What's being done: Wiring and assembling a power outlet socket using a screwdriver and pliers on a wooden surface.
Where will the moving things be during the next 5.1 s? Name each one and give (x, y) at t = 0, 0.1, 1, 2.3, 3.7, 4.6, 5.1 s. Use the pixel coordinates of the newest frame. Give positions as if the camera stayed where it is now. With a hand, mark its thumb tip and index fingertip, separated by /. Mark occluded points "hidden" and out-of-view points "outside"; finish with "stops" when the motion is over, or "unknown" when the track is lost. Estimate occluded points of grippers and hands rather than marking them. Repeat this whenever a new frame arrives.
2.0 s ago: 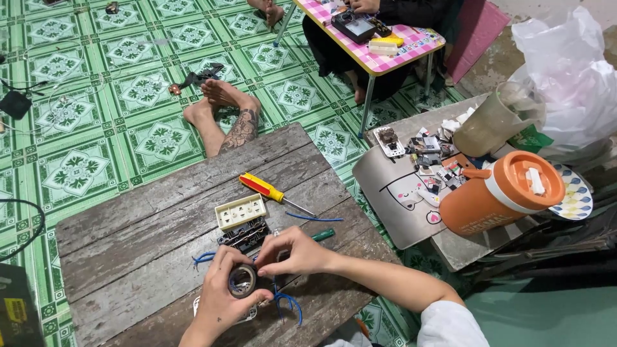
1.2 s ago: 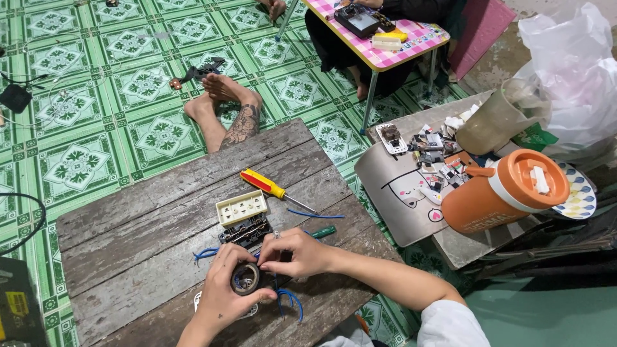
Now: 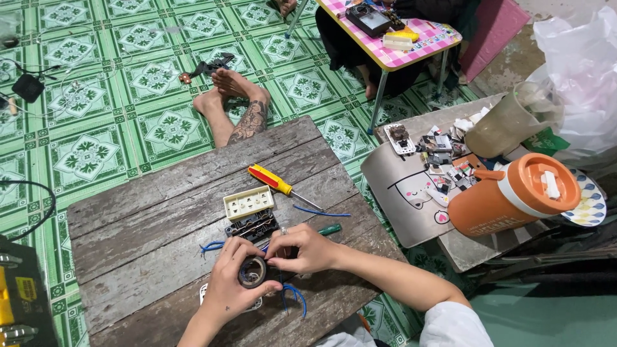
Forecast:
black electrical tape roll: (252, 272) (252, 272) (252, 276) (253, 274) (228, 263) (224, 265) (222, 265)
left hand: (284, 288)/(261, 261) (283, 287)/(262, 261) (276, 282)/(259, 263) (277, 277)/(261, 263) (251, 259)/(241, 236) (247, 265)/(231, 224) (247, 264)/(228, 223)
right hand: (274, 264)/(270, 261) (274, 264)/(271, 260) (271, 262)/(268, 265) (270, 262)/(268, 262) (314, 205)/(307, 203) (286, 272)/(283, 241) (291, 269)/(285, 241)

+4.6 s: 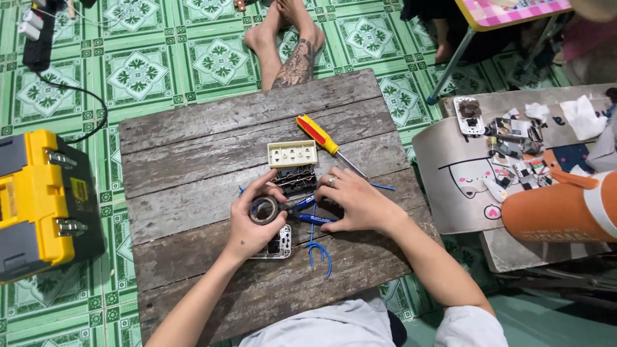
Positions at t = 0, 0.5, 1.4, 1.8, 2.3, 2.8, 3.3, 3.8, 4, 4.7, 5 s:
black electrical tape roll: (263, 210) (262, 210) (262, 212) (260, 209) (261, 210) (262, 211) (262, 209) (266, 210) (274, 209) (279, 210) (280, 211)
blue-handled cutting pliers: (305, 209) (310, 211) (320, 206) (320, 199) (325, 196) (326, 198) (324, 197) (323, 203) (322, 203) (316, 210) (316, 209)
left hand: (285, 215)/(276, 172) (284, 214)/(273, 169) (280, 218)/(268, 172) (287, 214)/(268, 170) (284, 213)/(264, 166) (287, 213)/(270, 174) (286, 211)/(270, 182) (280, 201)/(280, 185) (292, 222)/(285, 187) (301, 229)/(288, 190) (302, 229)/(288, 191)
right hand: (321, 230)/(323, 198) (326, 228)/(325, 200) (328, 223)/(320, 191) (327, 211)/(315, 183) (331, 206)/(320, 182) (331, 208)/(322, 182) (332, 210)/(322, 183) (336, 213)/(310, 182) (327, 212)/(309, 182) (317, 218)/(308, 191) (317, 215)/(309, 189)

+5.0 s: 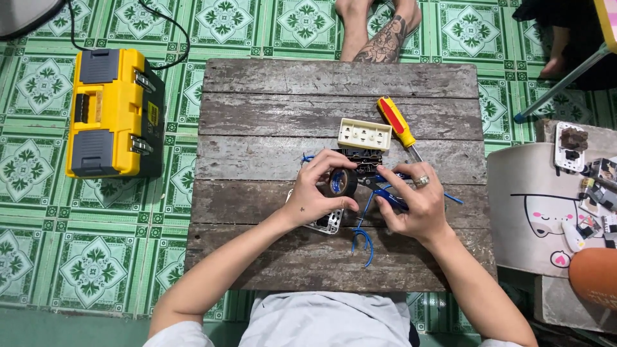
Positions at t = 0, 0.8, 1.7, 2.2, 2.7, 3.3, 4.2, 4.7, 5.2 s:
right hand: (378, 196)/(378, 168) (377, 196)/(378, 171) (379, 196)/(373, 184) (373, 194)/(370, 175) (372, 194)/(369, 174) (370, 194)/(367, 179) (370, 195)/(366, 175) (369, 195)/(367, 180) (383, 185)/(381, 168)

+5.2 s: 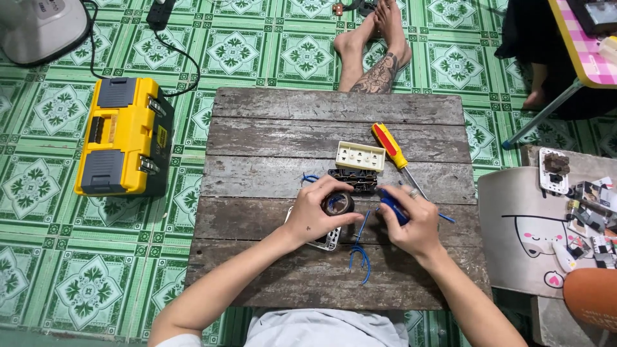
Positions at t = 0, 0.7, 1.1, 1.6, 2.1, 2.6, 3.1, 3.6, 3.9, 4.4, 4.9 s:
black electrical tape roll: (338, 203) (345, 217) (326, 228) stops
blue-handled cutting pliers: (390, 204) (407, 192) (386, 195) (378, 198) (376, 202) (376, 212) (337, 231) stops
small piece of black tape: hidden hidden (354, 189) (353, 194) (347, 196) (338, 186) hidden hidden hidden (218, 174) (213, 179)
left hand: (361, 218)/(352, 191) (369, 232)/(363, 207) (349, 192)/(349, 186) (348, 195)/(348, 193) (343, 194)/(345, 195) (336, 186)/(337, 186) (205, 185)/(201, 188) (191, 190)/(188, 199) (203, 189)/(202, 194) (218, 178)/(216, 182) (214, 183)/(213, 187)
right hand: (381, 204)/(379, 188) (386, 197)/(394, 172) (374, 203)/(385, 179) (369, 207)/(375, 183) (367, 207)/(370, 182) (367, 218)/(367, 196) (459, 196)/(481, 167) (468, 199)/(467, 168) (458, 197)/(460, 167) (455, 204)/(459, 170) (450, 195)/(455, 158)

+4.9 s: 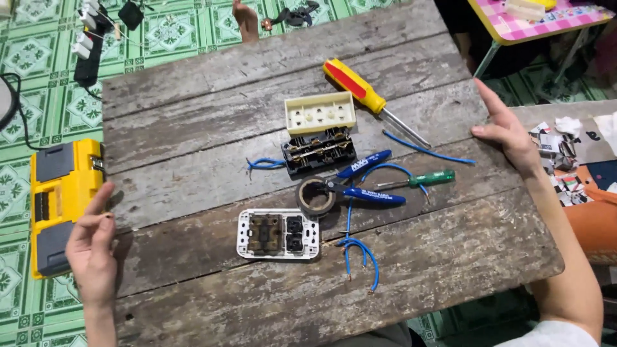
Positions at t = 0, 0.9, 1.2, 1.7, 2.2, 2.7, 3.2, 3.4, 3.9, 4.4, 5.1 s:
low wooden plank table: (301, 179) (300, 211) (311, 203) (294, 207) stops
small piece of black tape: (109, 216) (84, 248) (151, 237) (294, 212) (282, 226) (285, 228) (287, 224) (286, 224) (292, 227) (293, 220) (296, 218)
left hand: (113, 222)/(112, 229) (90, 253)/(91, 256) (89, 241)/(87, 245) (280, 214)/(279, 202) (274, 222)/(277, 215) (276, 225)/(281, 222) (283, 229)/(282, 225) (283, 230)/(282, 227) (285, 231)/(284, 233) (284, 224)/(284, 226) (292, 229)/(288, 217)
right hand: (479, 136)/(469, 82) (480, 178)/(482, 124) (480, 175)/(485, 120) (315, 220)/(302, 217) (284, 234)/(280, 239) (288, 223)/(286, 229) (289, 222)/(288, 224) (290, 223)/(287, 225) (297, 221)/(295, 223) (302, 213)/(301, 215) (303, 214)/(298, 219)

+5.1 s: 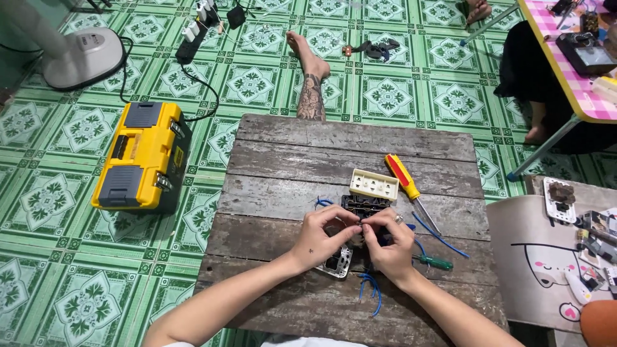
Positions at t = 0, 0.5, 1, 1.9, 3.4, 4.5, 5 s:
cream socket cover: (374, 185) (374, 185) (374, 185) (374, 185) (373, 180) (348, 182) (348, 182)
small piece of black tape: (362, 224) (359, 222) (361, 223) (423, 196) (411, 207) stops
left hand: (358, 228)/(358, 221) (356, 222)/(356, 222) (358, 224)/(358, 223) (358, 255)/(353, 222) (350, 192)/(358, 171) (351, 216)/(357, 208) (356, 240)/(361, 235)
right hand: (365, 223)/(361, 224) (364, 226)/(360, 221) (363, 223)/(361, 224) (427, 194)/(428, 197) (413, 210)/(413, 208) (414, 207)/(413, 208) (416, 206)/(415, 206)

